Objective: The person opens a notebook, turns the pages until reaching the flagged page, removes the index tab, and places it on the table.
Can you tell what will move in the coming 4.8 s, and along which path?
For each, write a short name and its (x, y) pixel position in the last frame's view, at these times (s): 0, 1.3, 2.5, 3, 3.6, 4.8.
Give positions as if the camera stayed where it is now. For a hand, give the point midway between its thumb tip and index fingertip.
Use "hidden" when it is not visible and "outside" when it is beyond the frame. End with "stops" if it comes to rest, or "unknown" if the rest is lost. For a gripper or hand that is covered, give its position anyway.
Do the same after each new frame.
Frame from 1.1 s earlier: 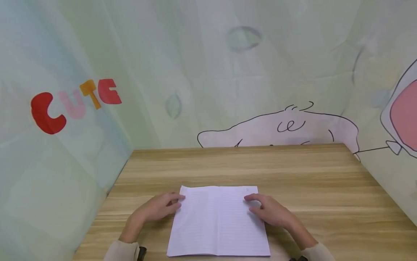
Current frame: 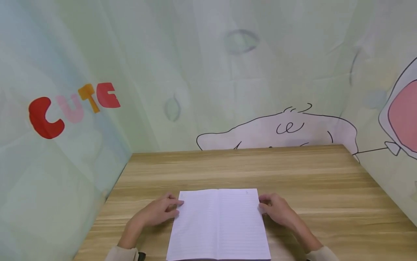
right hand: (250, 201) (248, 202) (244, 198) (245, 213) (241, 210) (218, 213)

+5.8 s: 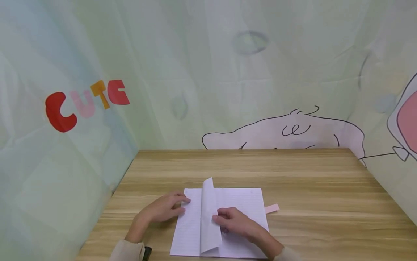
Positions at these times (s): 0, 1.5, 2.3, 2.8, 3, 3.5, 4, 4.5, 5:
right hand: (204, 218) (232, 207) (248, 193) (249, 192) (250, 190) (247, 193) (250, 201) (246, 196) (244, 191)

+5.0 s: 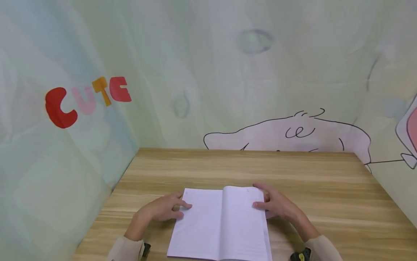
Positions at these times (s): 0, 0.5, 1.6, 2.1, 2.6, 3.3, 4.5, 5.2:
left hand: (179, 209) (179, 209) (179, 210) (179, 210) (180, 211) (187, 216) (179, 215) (177, 204)
right hand: (245, 193) (244, 196) (244, 199) (248, 204) (246, 202) (236, 212) (210, 217) (200, 223)

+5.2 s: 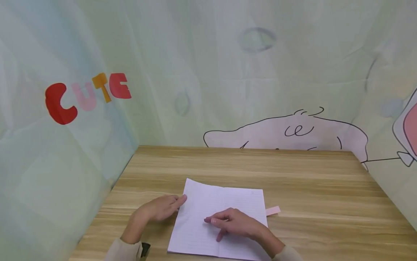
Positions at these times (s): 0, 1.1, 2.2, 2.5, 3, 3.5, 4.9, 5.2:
left hand: (178, 202) (176, 207) (177, 211) stops
right hand: (201, 220) (244, 209) (254, 205) (254, 204) (255, 203) (255, 203) (248, 217) (243, 212)

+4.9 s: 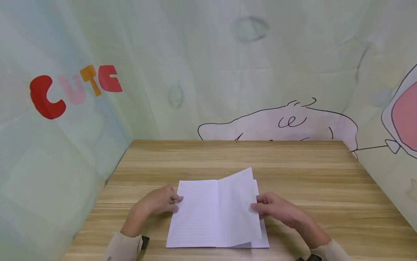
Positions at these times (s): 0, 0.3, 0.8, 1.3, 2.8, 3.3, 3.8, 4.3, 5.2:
right hand: (243, 208) (239, 203) (237, 194) (220, 197) (197, 201) (211, 197) (232, 186) (246, 191) (248, 198)

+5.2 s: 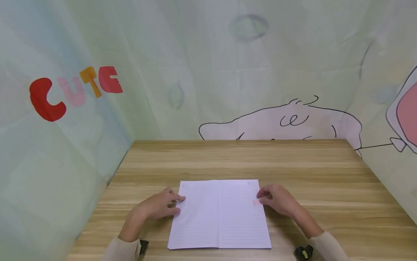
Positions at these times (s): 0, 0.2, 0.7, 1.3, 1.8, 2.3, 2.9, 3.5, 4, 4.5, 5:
pink index tab: (259, 202) (258, 202) (257, 202) (258, 203) (267, 201) (272, 193) (275, 194) (275, 194) (275, 194) (274, 194) hidden
right hand: (250, 199) (250, 198) (250, 199) (250, 201) (257, 198) (263, 192) (267, 194) (269, 194) (269, 192) (271, 186) (270, 185)

